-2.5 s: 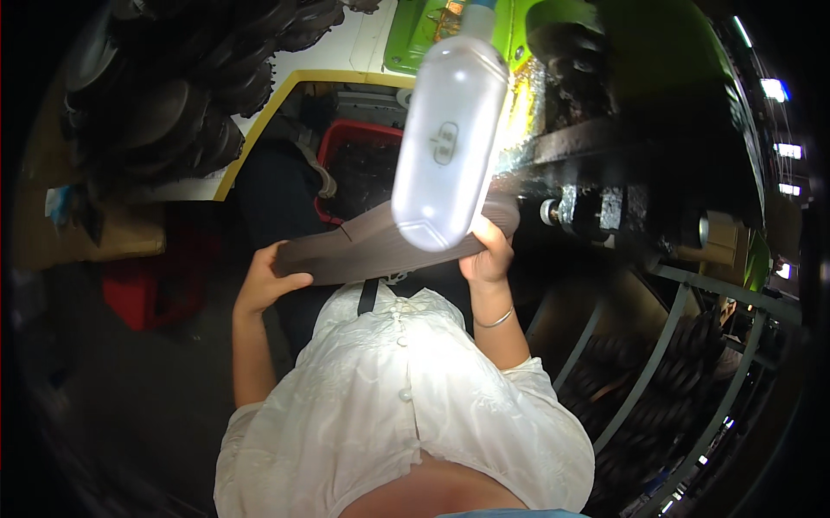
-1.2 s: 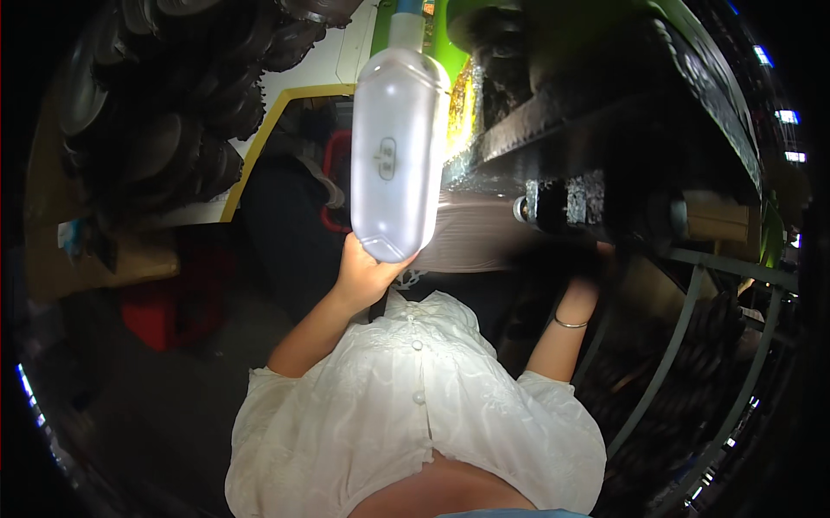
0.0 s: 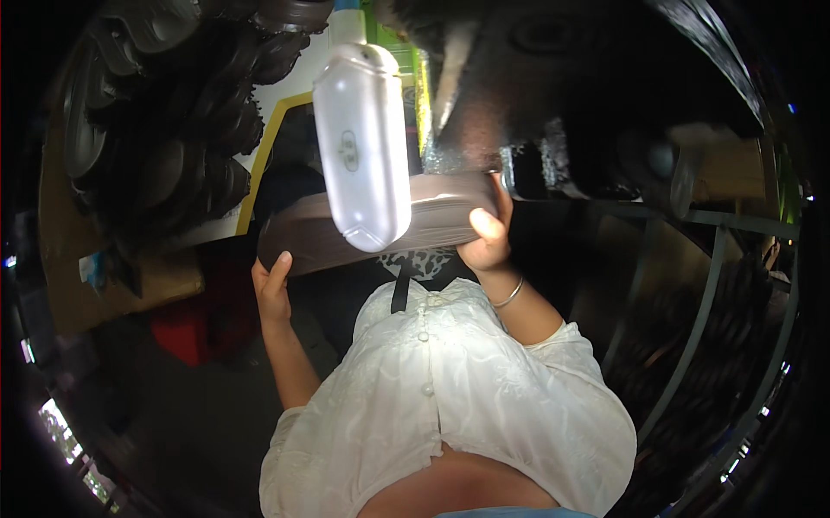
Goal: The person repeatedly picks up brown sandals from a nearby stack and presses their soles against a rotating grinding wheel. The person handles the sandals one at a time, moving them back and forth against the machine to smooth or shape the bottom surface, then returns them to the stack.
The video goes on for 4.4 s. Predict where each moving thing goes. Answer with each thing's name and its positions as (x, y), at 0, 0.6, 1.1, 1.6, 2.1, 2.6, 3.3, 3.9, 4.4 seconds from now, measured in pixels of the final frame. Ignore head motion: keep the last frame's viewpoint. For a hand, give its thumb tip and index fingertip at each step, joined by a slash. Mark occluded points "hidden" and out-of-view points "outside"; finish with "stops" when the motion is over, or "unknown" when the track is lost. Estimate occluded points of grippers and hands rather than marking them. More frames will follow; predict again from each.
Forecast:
brown sandal sole: (383, 220) (467, 204) (530, 213) (506, 209) (455, 214) (456, 227) (497, 218) (498, 231) (530, 213)
left hand: (285, 255)/(285, 234) (442, 248)/(437, 234) (414, 195)/(426, 197) (451, 210)/(434, 198) (378, 224)/(359, 220) (409, 228)/(414, 220) (403, 215)/(411, 200) (421, 207)/(409, 212) (453, 227)/(449, 203)
right hand: (475, 216)/(465, 163) (500, 205)/(505, 157) (624, 222)/(616, 188) (641, 187)/(619, 155) (565, 191)/(547, 161) (483, 242)/(490, 205) (579, 251)/(591, 209) (555, 256)/(566, 231) (620, 233)/(623, 204)

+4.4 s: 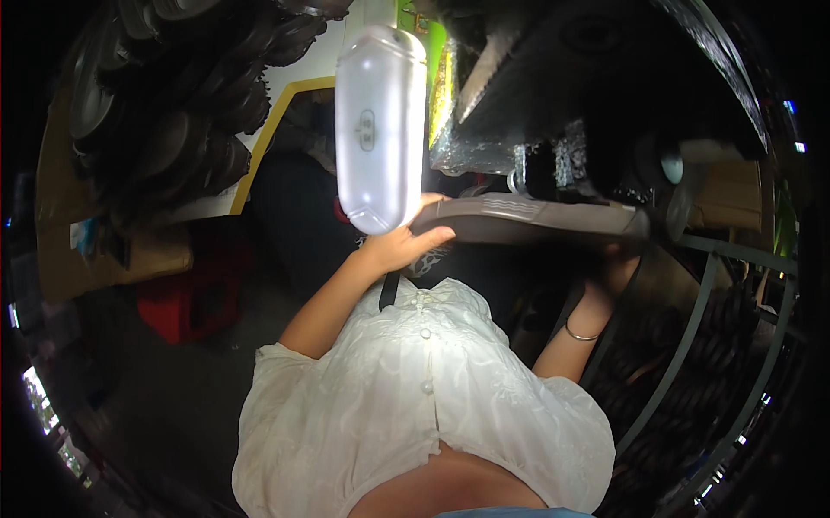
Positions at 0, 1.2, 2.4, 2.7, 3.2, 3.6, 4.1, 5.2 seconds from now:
brown sandal sole: (525, 220) (507, 210) (480, 211) (453, 214) (509, 220) (653, 163) (648, 158) hidden
brown sandal sole: outside outside outside outside outside outside (146, 10) (462, 228)
left hand: (447, 226)/(445, 202) (463, 196)/(450, 194) (374, 234)/(370, 203) (337, 222)/(335, 190) (375, 250)/(376, 229) (358, 149)/(356, 134) (158, 38)/(103, 59) (443, 215)/(443, 189)
right hand: (612, 248)/(618, 220) (633, 183)/(618, 165) (579, 205)/(591, 181) (562, 201)/(575, 176) (598, 206)/(609, 193) (663, 190)/(663, 181) (626, 197)/(635, 183) (458, 292)/(459, 272)

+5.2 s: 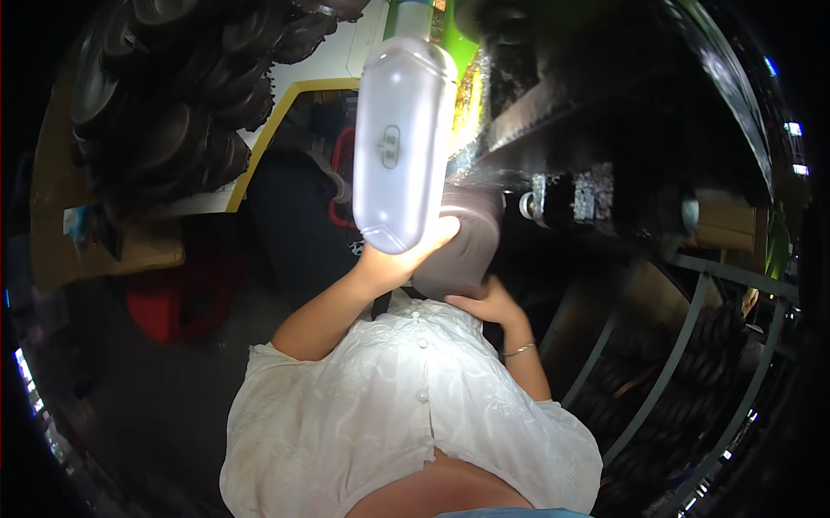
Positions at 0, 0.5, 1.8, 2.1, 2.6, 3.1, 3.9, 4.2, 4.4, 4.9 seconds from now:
brown sandal sole: (460, 240) (517, 232) (384, 238) (447, 239) (479, 253) (488, 231) (421, 225) (388, 224) (391, 218) (445, 237)
left hand: (445, 227)/(446, 200) (446, 237)/(443, 211) (297, 266)/(295, 242) (429, 277)/(423, 250) (453, 220)/(447, 203) (413, 230)/(416, 204) (325, 241)/(324, 217) (274, 243)/(274, 223) (294, 242)/(296, 223) (400, 215)/(436, 195)
right hand: (451, 302)/(453, 282) (639, 232)/(645, 207) (454, 226)/(449, 191) (443, 219)/(435, 188) (503, 313)/(493, 282) (607, 234)/(607, 204) (552, 214)/(549, 168) (479, 226)/(487, 183) (467, 230)/(479, 174) (440, 237)/(469, 173)

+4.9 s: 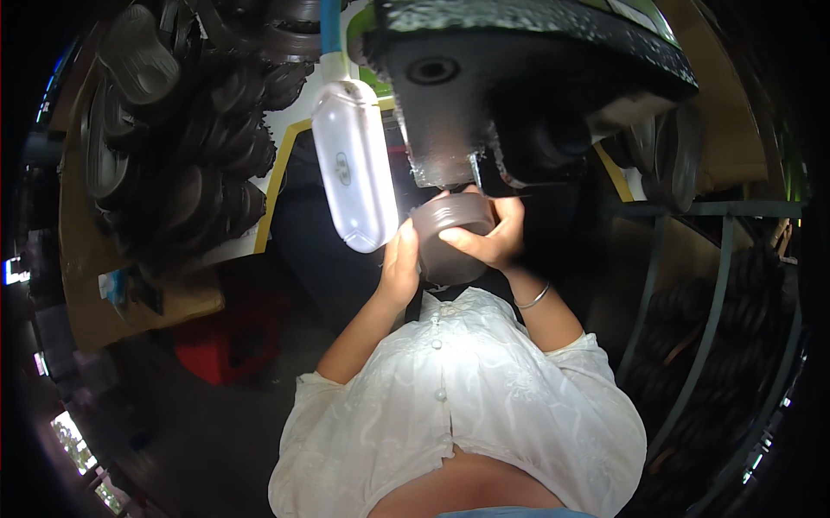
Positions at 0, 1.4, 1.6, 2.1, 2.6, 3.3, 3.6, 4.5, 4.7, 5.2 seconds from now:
brown sandal sole: (451, 237) (425, 230) (413, 229) (434, 228) (435, 222) (431, 236) (441, 230) (590, 243) (671, 185) (705, 105)
left hand: (406, 225)/(438, 200) (450, 227)/(417, 204) (430, 227)/(397, 206) (432, 237)/(410, 221) (437, 237)/(414, 211) (418, 240)/(405, 219) (381, 210)/(393, 200) (464, 277)/(475, 251) (460, 263)/(458, 235) (430, 254)/(430, 240)
right hand: (446, 238)/(461, 173) (513, 220)/(492, 195) (479, 227)/(470, 199) (465, 222)/(457, 196) (488, 216)/(468, 192) (433, 221)/(426, 197) (425, 246)/(446, 184) (623, 237)/(653, 191) (707, 234)/(712, 224) (636, 156)/(679, 153)

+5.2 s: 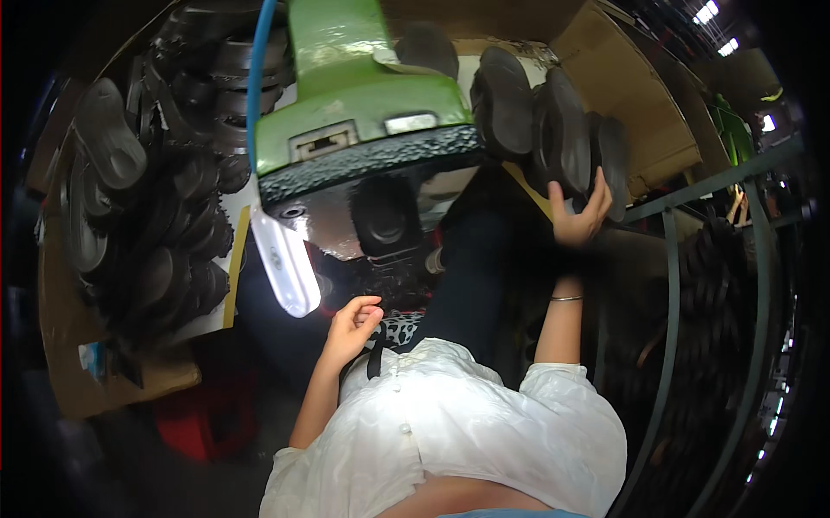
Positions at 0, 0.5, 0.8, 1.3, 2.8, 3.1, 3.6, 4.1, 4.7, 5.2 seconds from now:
brown sandal sole: (565, 129) (517, 157) stops
brown sandal sole: (110, 133) (110, 133) (112, 149) (241, 323) (401, 279) (381, 287) (346, 305) (387, 296) (455, 283) (430, 266)
left hand: (381, 314)/(379, 301) (316, 277)/(308, 265) (145, 167)/(146, 188) (267, 365)/(223, 340) (344, 303)/(341, 284) (318, 320)/(318, 302) (286, 358)/(283, 333) (404, 305)/(394, 288) (390, 287)/(387, 271) (357, 302)/(349, 281)
right hand: (557, 184)/(599, 169) (548, 174)/(547, 143) (485, 199)/(492, 171) (420, 312)/(414, 271) (542, 243)/(524, 218) (503, 258)/(487, 229) (433, 278)/(410, 252) (377, 280)/(378, 260) (542, 273)/(532, 250) (539, 218)/(528, 187)

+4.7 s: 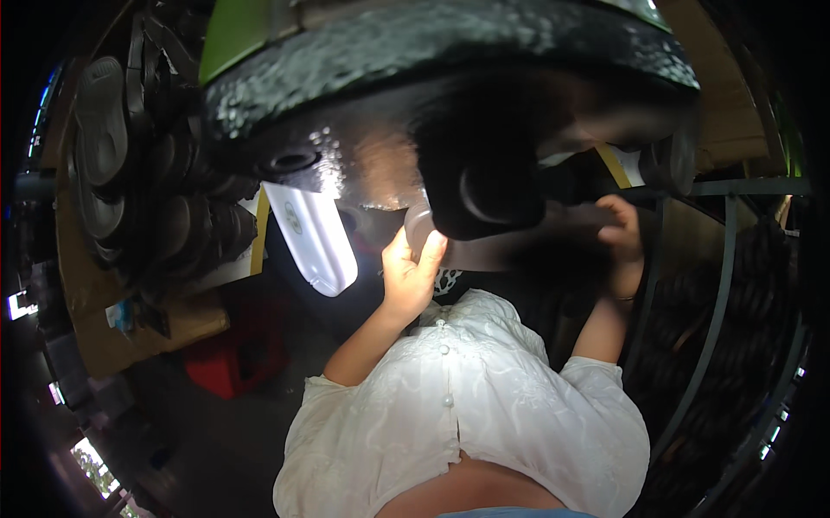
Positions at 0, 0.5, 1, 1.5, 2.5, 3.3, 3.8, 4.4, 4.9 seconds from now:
brown sandal sole: (519, 240) (495, 217) (461, 227) (378, 252) (517, 196) hidden hidden hidden hidden
brown sandal sole: (101, 119) (101, 119) (101, 119) (101, 119) (101, 119) (67, 160) (218, 354) (476, 238) (509, 232)
left hand: (440, 235)/(438, 215) (401, 250)/(393, 225) (367, 269)/(368, 254) (279, 288)/(280, 272) (486, 268)/(481, 248) (139, 147)/(102, 156) (301, 379)/(186, 304) (485, 225)/(471, 194) (451, 246)/(445, 224)
right hand: (603, 235)/(595, 207) (613, 176)/(602, 138) (582, 159)/(558, 107) (480, 220)/(470, 174) (510, 191)/(564, 130) (553, 127)/(576, 100) (465, 233)/(477, 181) (453, 299)/(451, 269) (596, 240)/(605, 202)

